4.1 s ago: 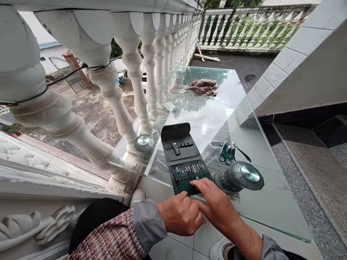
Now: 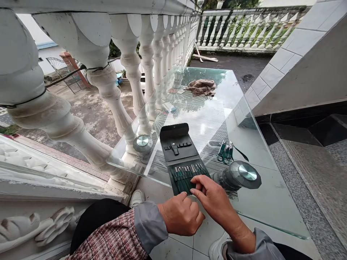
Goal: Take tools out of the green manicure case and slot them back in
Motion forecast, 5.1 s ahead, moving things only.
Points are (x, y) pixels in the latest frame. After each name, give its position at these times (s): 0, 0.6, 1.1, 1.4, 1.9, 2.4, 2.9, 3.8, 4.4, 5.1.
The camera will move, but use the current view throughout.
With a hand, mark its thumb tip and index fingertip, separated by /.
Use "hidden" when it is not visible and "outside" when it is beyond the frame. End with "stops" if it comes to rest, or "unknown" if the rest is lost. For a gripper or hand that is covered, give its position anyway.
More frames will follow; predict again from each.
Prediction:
green manicure case: (183, 162) (183, 162) (183, 162) (183, 162) (185, 159) (184, 158) (190, 159) (189, 161) (191, 157) (190, 160)
nail clipper: (222, 149) (222, 149) (222, 149) (222, 149) (222, 149) (222, 149) (224, 147) (201, 145) (188, 148) hidden
left hand: (201, 215)/(192, 217) (198, 216)/(191, 218) (201, 216)/(191, 219) (205, 213)/(195, 210) (188, 172)/(189, 167) (193, 172)/(191, 163) (203, 173)/(202, 168) (184, 157)/(185, 140) (184, 148)/(192, 145) (184, 147)/(190, 143)
right hand: (195, 189)/(192, 185) (199, 193)/(188, 183) (211, 187)/(201, 172) (216, 179)/(211, 169) (221, 153)/(218, 145) (256, 141)/(257, 137) (224, 139)/(227, 135) (205, 134)/(204, 130) (187, 141)/(187, 139) (186, 145)/(185, 153)

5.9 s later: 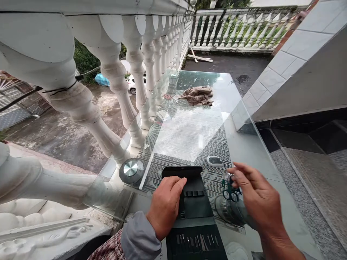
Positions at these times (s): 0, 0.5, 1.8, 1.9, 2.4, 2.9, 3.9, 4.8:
green manicure case: (190, 219) (194, 217) (194, 229) (191, 227) stops
nail clipper: hidden (233, 177) (206, 190) (203, 188) (193, 183) (187, 187) (187, 194) (187, 194)
small nail clipper: (234, 183) (234, 183) (234, 183) (234, 183) (234, 183) (234, 183) hidden (208, 187)
left hand: (179, 188)/(187, 179) (214, 241)/(210, 230) (195, 225)/(196, 216) (195, 226)/(196, 216) (195, 228)/(198, 216) stops
right hand: (237, 172)/(233, 164) (232, 179)/(231, 170) (206, 183)/(207, 181) (204, 180)/(205, 178) (195, 174)/(196, 173) (188, 178)/(189, 179) (218, 175)/(214, 171) (208, 190)/(203, 179)

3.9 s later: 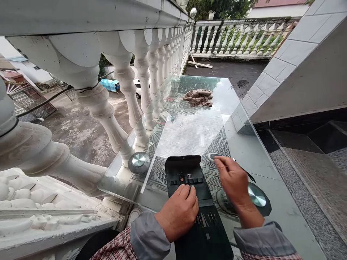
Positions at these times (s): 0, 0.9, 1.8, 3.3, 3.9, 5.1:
small nail clipper: hidden (208, 170) (195, 173) (197, 180) stops
right hand: (217, 161)/(213, 159) (207, 173)/(204, 165) (196, 166)/(193, 163) (230, 176)/(232, 181) (232, 178)/(233, 185) (250, 176)/(250, 180)

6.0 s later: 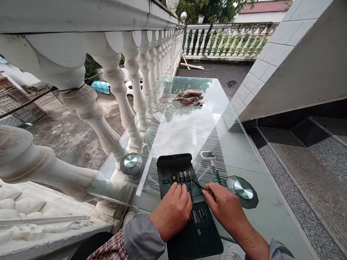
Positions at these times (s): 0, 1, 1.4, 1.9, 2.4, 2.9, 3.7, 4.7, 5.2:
green-handled scissors: (218, 178) (218, 179) (217, 181) (213, 182) (204, 189) (197, 206) (184, 199) (183, 197) (183, 192)
left hand: (189, 204)/(190, 194) (190, 205)/(194, 194) (190, 205)/(194, 193) (189, 204)/(193, 193) (190, 204)/(194, 193) (196, 211)/(199, 199) (187, 203)/(189, 197) (171, 195)/(172, 192) (171, 196)/(173, 192)
right hand: (205, 190)/(205, 194) (220, 184)/(224, 190) (223, 185)/(225, 190) (219, 185)/(221, 192) (209, 191)/(212, 198) (201, 211)/(209, 218) (199, 215)/(197, 222) (191, 211)/(190, 218) (187, 201)/(187, 209)

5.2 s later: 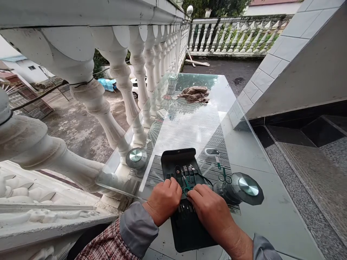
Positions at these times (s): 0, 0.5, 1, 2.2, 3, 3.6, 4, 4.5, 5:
small green-handled scissors: (225, 176) (225, 176) (225, 176) (224, 175) (230, 179) (231, 177) (232, 176) stops
small green and silver tweezers: (218, 162) (218, 162) (218, 162) (218, 162) (218, 162) (219, 166) (220, 168) stops
left hand: (175, 188)/(177, 185) (175, 189)/(177, 186) (186, 196)/(188, 191) (179, 189)/(180, 185) (159, 183)/(162, 187) (159, 182)/(162, 187) (159, 183)/(163, 187) (159, 183)/(163, 187) (156, 182)/(160, 185)
right hand: (191, 193)/(192, 201) (191, 190)/(191, 196) (210, 178)/(205, 177) (227, 172)/(228, 173) (230, 171)/(229, 170) (221, 166)/(220, 169) (222, 167)/(221, 170) (232, 181)/(238, 188) (236, 177)/(237, 180)

